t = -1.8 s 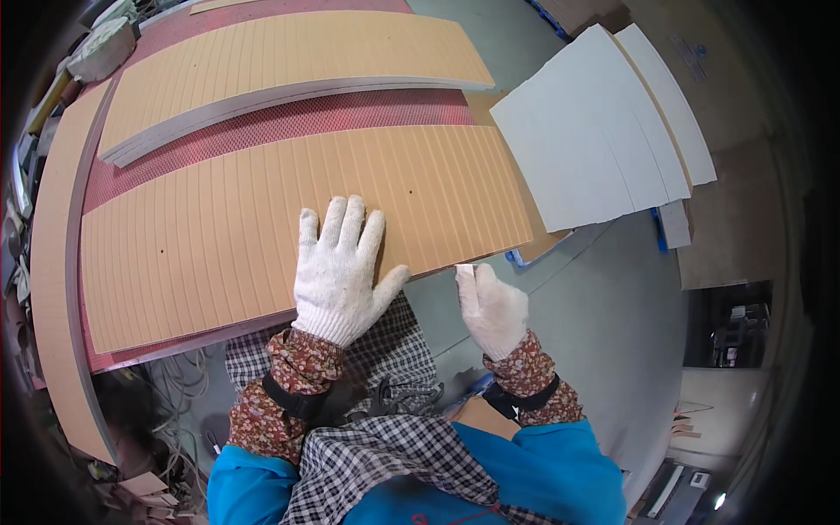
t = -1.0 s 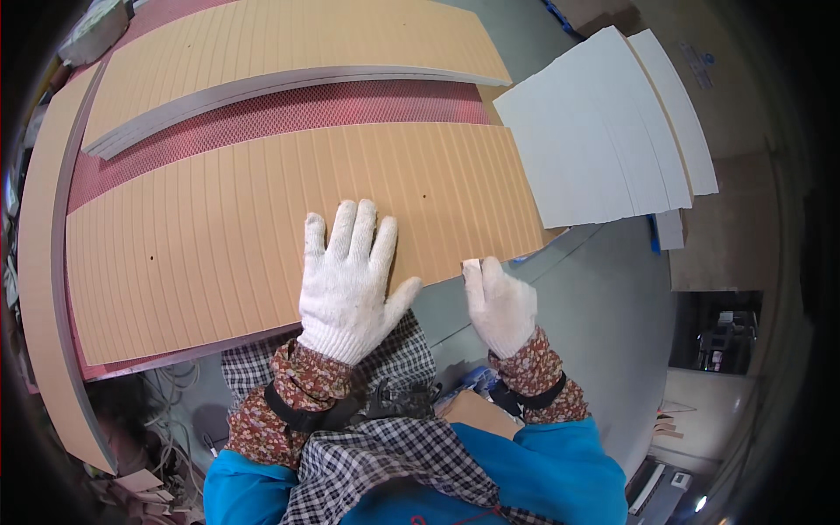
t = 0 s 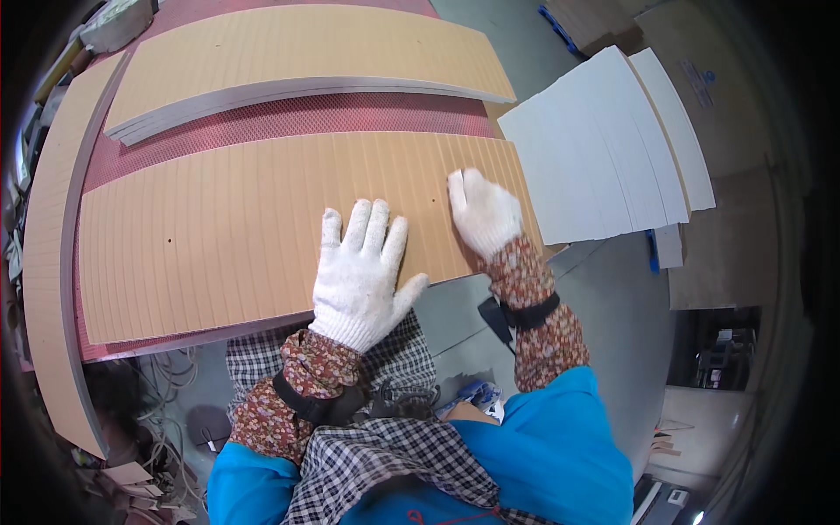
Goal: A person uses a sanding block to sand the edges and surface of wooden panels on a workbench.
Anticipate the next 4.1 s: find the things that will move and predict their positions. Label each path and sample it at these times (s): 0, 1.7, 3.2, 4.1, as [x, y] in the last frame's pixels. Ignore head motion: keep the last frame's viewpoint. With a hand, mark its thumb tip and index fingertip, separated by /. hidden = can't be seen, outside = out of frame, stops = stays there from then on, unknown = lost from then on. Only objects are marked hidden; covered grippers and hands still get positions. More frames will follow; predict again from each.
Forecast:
small white sanding block: [457, 175] [429, 108] [442, 215] [435, 183]
right hand: [455, 183]/[462, 189] [422, 111]/[433, 121] [443, 227]/[449, 228] [435, 187]/[443, 198]

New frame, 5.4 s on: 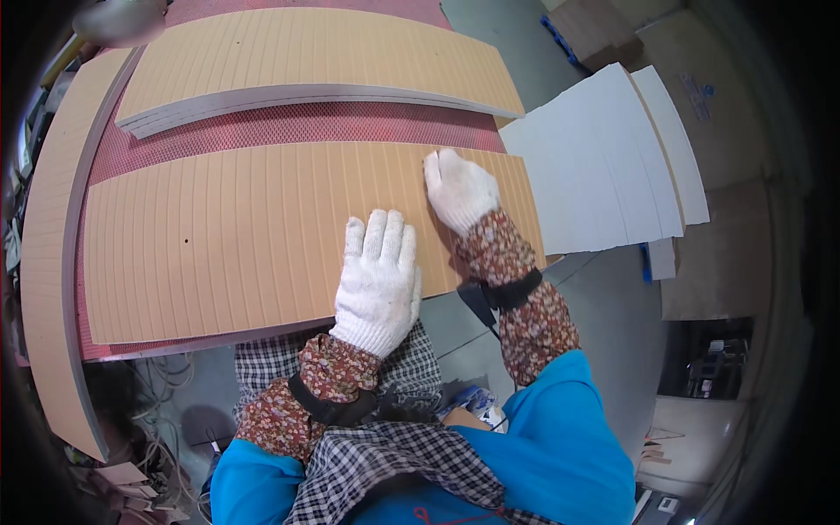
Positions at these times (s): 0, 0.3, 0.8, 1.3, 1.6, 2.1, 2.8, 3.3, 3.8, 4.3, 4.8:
small white sanding block: [432, 156] [421, 114] [445, 225] [443, 291] [444, 289] [420, 148] [435, 223] [433, 292] [423, 223] [406, 113] [428, 249]
left hand: [413, 272]/[406, 227] [412, 272]/[405, 227] [411, 268]/[406, 223] [402, 262]/[399, 222] [398, 266]/[397, 221] [402, 274]/[398, 227] [403, 268]/[400, 221] [327, 251]/[315, 209] unknown
right hand: [433, 158]/[441, 172] [417, 118]/[426, 128] [443, 233]/[450, 239] [442, 303]/[444, 288] [442, 301]/[442, 290] [417, 155]/[429, 165] [432, 236]/[438, 240] [432, 301]/[440, 299] [420, 235]/[430, 238] [399, 118]/[409, 128] [429, 264]/[431, 259]

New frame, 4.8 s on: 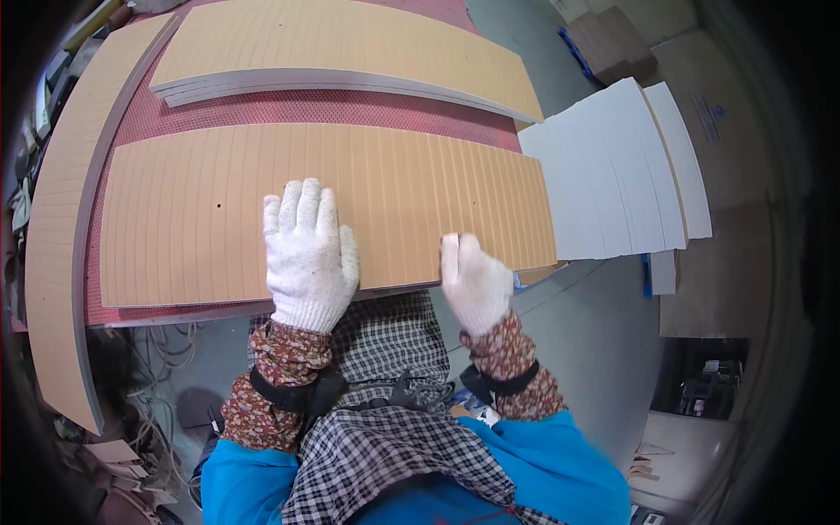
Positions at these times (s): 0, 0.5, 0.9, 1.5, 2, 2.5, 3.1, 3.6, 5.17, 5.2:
small white sanding block: [450, 239] [442, 281] [440, 216] [426, 112] [443, 256] [432, 283] [425, 126] [423, 138] [482, 255] [483, 256]
grooved tan wooden panel: [362, 202] [362, 202] [362, 202] [362, 202] [362, 202] [362, 202] [362, 202] [362, 202] [436, 200] [439, 201]
left hand: [340, 232]/[325, 191] [339, 231]/[326, 191] [343, 234]/[328, 191] [344, 235]/[329, 191] [344, 231]/[328, 188] [341, 232]/[327, 190] [351, 235]/[335, 190] [351, 236]/[334, 191] [183, 245]/[160, 231] [187, 246]/[162, 228]
right hand: [451, 252]/[452, 248] [439, 293]/[442, 283] [441, 230]/[444, 230] [420, 117]/[430, 125] [440, 266]/[444, 267] [429, 294]/[432, 281] [419, 134]/[430, 143] [421, 143]/[429, 156] [475, 272]/[477, 267] [478, 273]/[481, 267]

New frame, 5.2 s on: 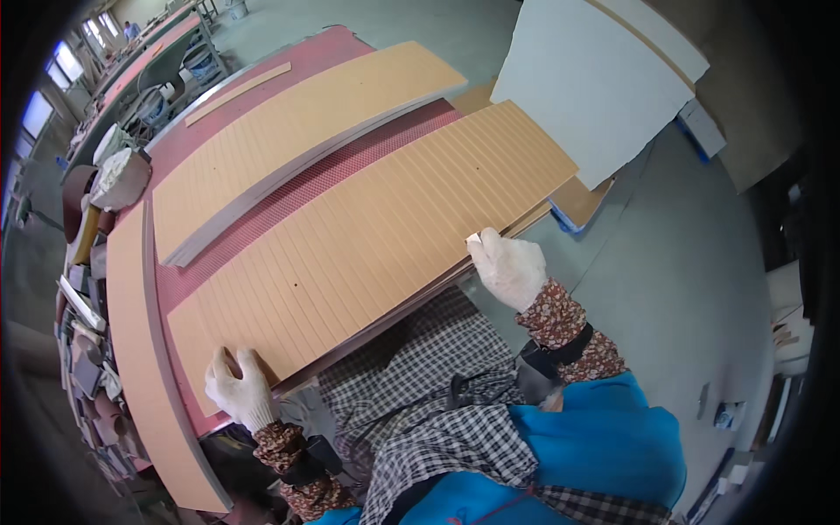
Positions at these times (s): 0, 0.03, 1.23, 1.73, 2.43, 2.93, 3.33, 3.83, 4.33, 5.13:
small white sanding block: [474, 239] [476, 239] [388, 131] [469, 215] [476, 247] [403, 151] [394, 143] [477, 249] [469, 261] [372, 140]
left hand: [240, 354]/[222, 352] [243, 353]/[222, 349] [249, 347]/[226, 344] [261, 351]/[263, 337] outside/[288, 508] [213, 488]/[252, 471] [240, 334]/[227, 321] [238, 345]/[219, 343] [238, 345]/[220, 343] [242, 352]/[225, 347]
right hand: [475, 257]/[477, 252] [479, 257]/[480, 249] [386, 135]/[402, 139] [470, 220]/[482, 222] [479, 254]/[482, 250] [402, 156]/[415, 155] [392, 147]/[405, 148] [480, 258]/[478, 249] [473, 270]/[474, 262] [368, 143]/[383, 143]

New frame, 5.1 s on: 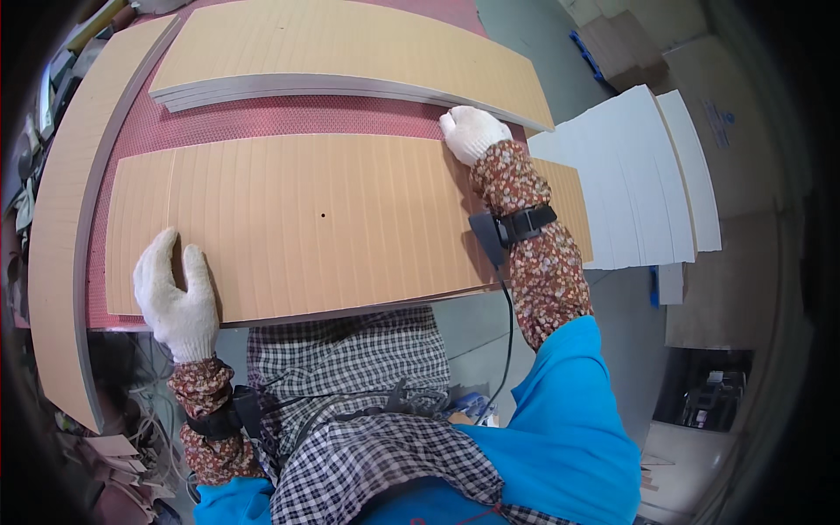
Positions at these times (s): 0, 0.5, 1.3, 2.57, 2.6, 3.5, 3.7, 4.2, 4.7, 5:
small white sanding block: [448, 115] [472, 241] [463, 264] [470, 277] [469, 281] [447, 177] [441, 125] [447, 165] [456, 287] [447, 291]
right hand: [445, 116]/[452, 125] [469, 252]/[473, 255] [464, 276]/[466, 270] [463, 282]/[468, 278] [463, 289]/[468, 284] [443, 188]/[451, 191] [436, 128]/[447, 136] [446, 172]/[451, 180] [454, 293]/[460, 290] [442, 301]/[447, 294]

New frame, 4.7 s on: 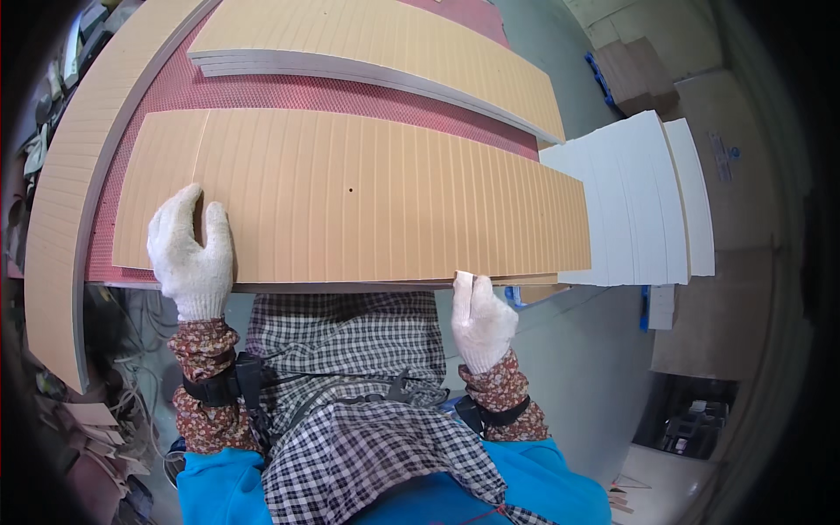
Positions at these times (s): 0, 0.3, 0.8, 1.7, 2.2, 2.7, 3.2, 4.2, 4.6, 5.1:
small white sanding block: [463, 278] [455, 281] [455, 173] [455, 247] [444, 280] [445, 178] [437, 108] [434, 282] [433, 193] [428, 104]
right hand: [461, 284]/[467, 282] [449, 290]/[455, 284] [453, 184]/[458, 187] [455, 259]/[457, 258] [440, 286]/[448, 288] [444, 189]/[446, 191] [435, 113]/[442, 121] [428, 293]/[434, 284] [433, 207]/[436, 208] [423, 108]/[433, 118]

